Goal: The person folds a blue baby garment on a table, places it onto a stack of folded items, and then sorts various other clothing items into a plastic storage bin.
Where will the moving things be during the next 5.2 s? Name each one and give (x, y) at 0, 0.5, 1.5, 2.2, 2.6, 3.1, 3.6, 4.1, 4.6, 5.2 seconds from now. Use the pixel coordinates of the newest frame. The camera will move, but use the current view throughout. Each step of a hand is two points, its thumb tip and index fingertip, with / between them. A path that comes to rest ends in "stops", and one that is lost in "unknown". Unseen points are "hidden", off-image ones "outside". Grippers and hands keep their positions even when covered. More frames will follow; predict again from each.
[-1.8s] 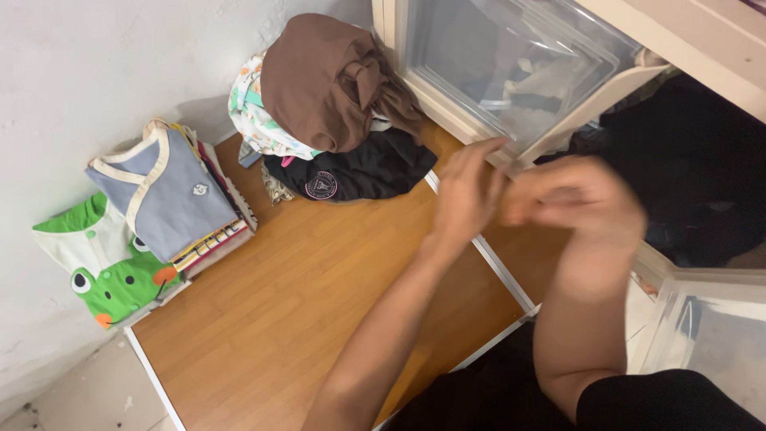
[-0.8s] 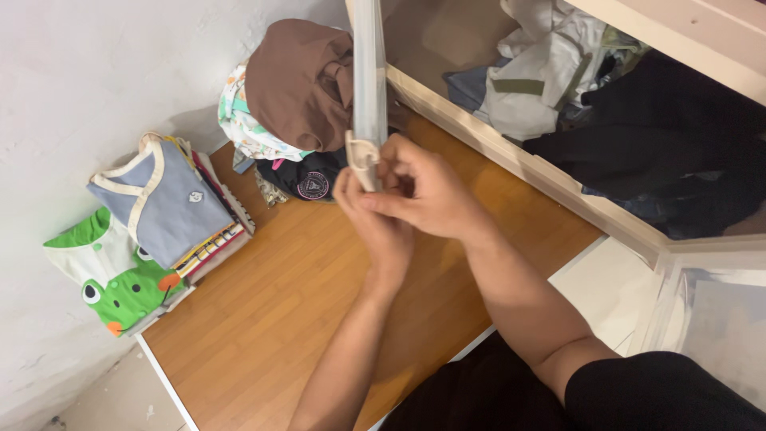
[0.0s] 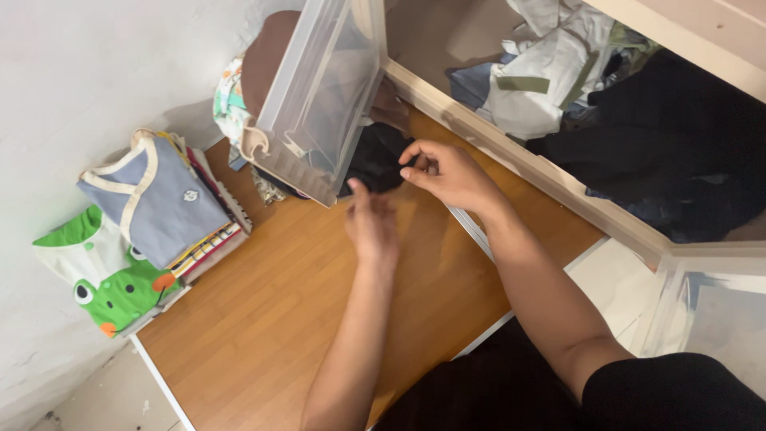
white garment with olive trim: (548, 69) (548, 69) (551, 43) (510, 82) (497, 72) (507, 75) (489, 135) (466, 195) (449, 228) (456, 255)
left hand: (353, 185)/(361, 191) (465, 113)/(466, 97) (509, 111)/(513, 54) (481, 95)/(457, 59) (461, 79)/(420, 54) (513, 134)/(512, 58) (464, 139)/(469, 83) (457, 207)/(461, 125) (444, 223)/(431, 190) (490, 137)/(492, 101)
right hand: (404, 175)/(405, 165) (479, 124)/(472, 106) (529, 90)/(558, 51) (533, 89)/(522, 87) (530, 107)/(553, 79) (512, 106)/(502, 100) (530, 88)/(541, 57) (490, 173)/(472, 158) (462, 194)/(445, 185) (517, 100)/(529, 68)

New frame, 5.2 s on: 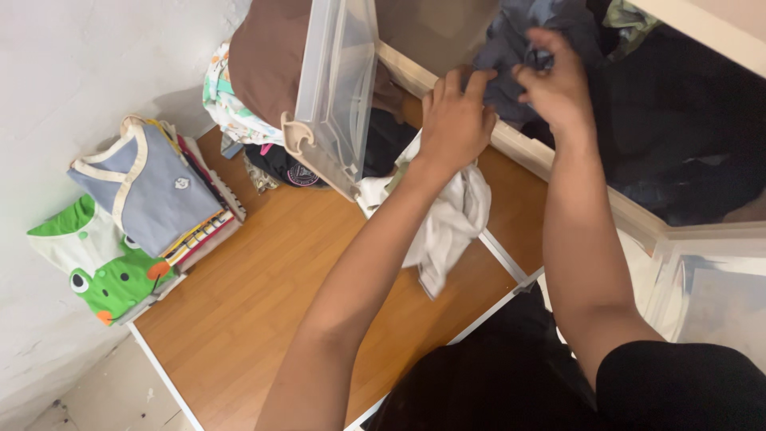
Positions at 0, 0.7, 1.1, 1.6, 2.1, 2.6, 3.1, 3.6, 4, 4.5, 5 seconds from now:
white garment with olive trim: (449, 221) (449, 221) (449, 221) (449, 221) (449, 221) (457, 289) (420, 316) (366, 324) (344, 306) (263, 205) (222, 96)
blue shirt with embroidered pattern: (527, 50) (512, 59) (519, 72) (462, 206) (431, 248) (423, 263) (377, 290) (277, 303) (252, 252) (176, 96) (213, 23)
left hand: (489, 111)/(491, 73) (502, 99)/(476, 35) (518, 93)/(494, 56) (465, 163)/(447, 151) (422, 252)/(402, 215) (449, 262)/(381, 216) (396, 264)/(347, 236) (300, 269)/(275, 245) (273, 232)/(257, 214) (207, 110)/(186, 81) (262, 69)/(184, 8)
right hand: (518, 72)/(531, 37) (521, 70)/(524, 64) (540, 86)/(534, 42) (528, 127)/(515, 110) (465, 190)/(441, 136) (441, 221)/(425, 181) (407, 231)/(393, 213) (347, 234)/(327, 221) (328, 219)/(315, 194) (253, 111)/(271, 70) (299, 49)/(261, 38)

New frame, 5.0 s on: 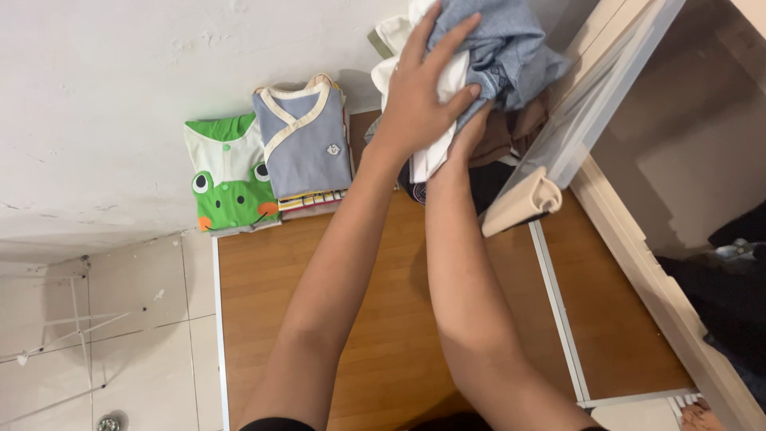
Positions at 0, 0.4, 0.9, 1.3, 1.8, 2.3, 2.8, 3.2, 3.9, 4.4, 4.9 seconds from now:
clear plastic cabinet door with beige handle: (583, 120) (583, 120) (583, 120) (583, 120) (583, 120) (583, 120) (614, 151) (636, 183) (545, 195) (480, 163) (430, 170)
white garment with olive trim: (419, 90) (405, 65) (397, 70) (396, 74) (397, 81) (409, 96) stops
blue shirt with embroidered pattern: (503, 50) (510, 70) (492, 62) (495, 62) (497, 86) (507, 108) stops
left hand: (478, 94)/(473, 20) (473, 77)/(482, 31) (459, 87)/(474, 59) (453, 86)/(467, 49) (458, 91)/(468, 47) (461, 179)/(451, 141) (553, 280)/(520, 204) (572, 258)/(571, 207) (477, 235)/(457, 192) outside outside
right hand: (493, 89)/(463, 61) (467, 110)/(522, 109) (460, 107)/(484, 91) (455, 110)/(480, 94) (433, 148)/(471, 124) (422, 195)/(458, 163) (511, 230)/(493, 222) (487, 285)/(484, 267) (456, 222)/(460, 214) (407, 187)/(423, 195) (406, 188)/(419, 186)

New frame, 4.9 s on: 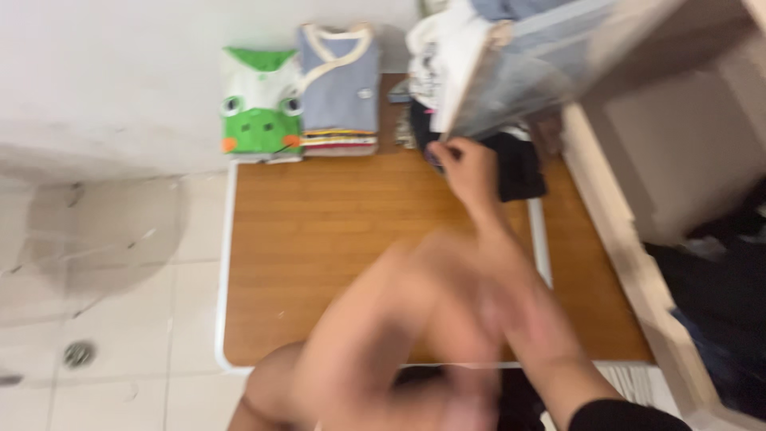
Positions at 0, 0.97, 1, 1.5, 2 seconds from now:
clear plastic cabinet door with beige handle: (521, 69) (501, 82) stops
left hand: outside/(449, 424) (417, 202)/(419, 187) (418, 198)/(421, 183) (416, 185)/(419, 173) (391, 194)/(390, 210)
right hand: (431, 145)/(442, 147) (425, 177)/(426, 173) (421, 177)/(421, 172) (408, 189)/(403, 183) (409, 203)/(410, 202)

